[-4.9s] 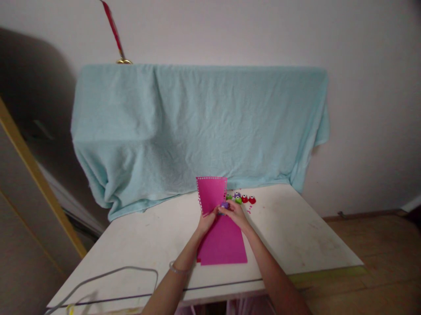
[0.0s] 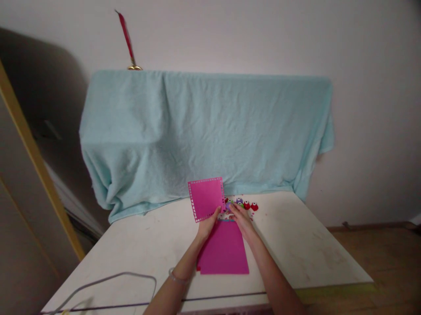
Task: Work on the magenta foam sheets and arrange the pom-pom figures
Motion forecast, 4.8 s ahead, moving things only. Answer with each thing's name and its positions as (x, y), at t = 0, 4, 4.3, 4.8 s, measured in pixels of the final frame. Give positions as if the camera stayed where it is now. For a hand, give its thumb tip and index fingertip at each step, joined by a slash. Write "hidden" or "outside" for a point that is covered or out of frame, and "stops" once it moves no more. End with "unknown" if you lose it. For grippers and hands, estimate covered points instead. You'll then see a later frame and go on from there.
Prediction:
right hand: (230, 206)/(228, 203) (222, 217)/(221, 211) stops

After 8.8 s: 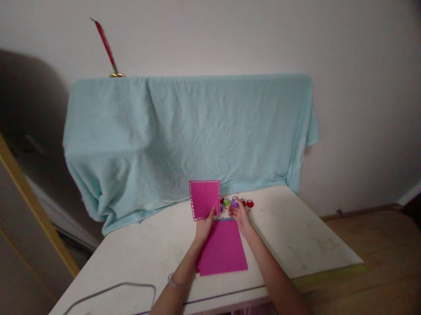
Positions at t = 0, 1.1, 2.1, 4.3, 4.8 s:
left hand: (215, 208)/(212, 206) (215, 210)/(215, 223) (215, 210)/(215, 222) (213, 207)/(215, 211) (213, 207)/(214, 209)

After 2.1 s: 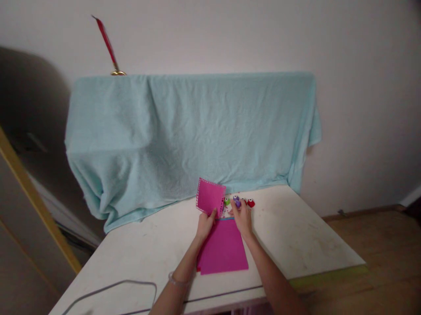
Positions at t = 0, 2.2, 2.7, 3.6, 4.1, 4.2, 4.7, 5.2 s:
left hand: (216, 209)/(215, 221) (213, 206)/(216, 211) stops

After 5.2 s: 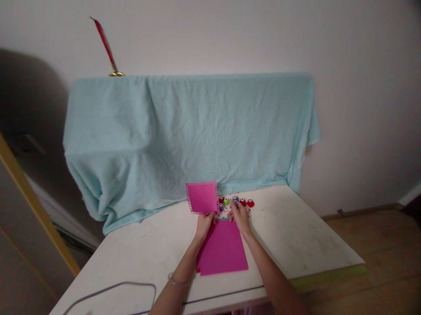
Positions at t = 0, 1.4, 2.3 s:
magenta sheet with punched border: (203, 198) (214, 195) (204, 193)
purple craft punch: (236, 205) (237, 203) (257, 230)
left hand: (216, 212)/(215, 221) (214, 206)/(219, 220) (210, 205)/(214, 218)
right hand: (232, 201)/(231, 207) (240, 198)/(236, 201) (253, 230)/(257, 230)

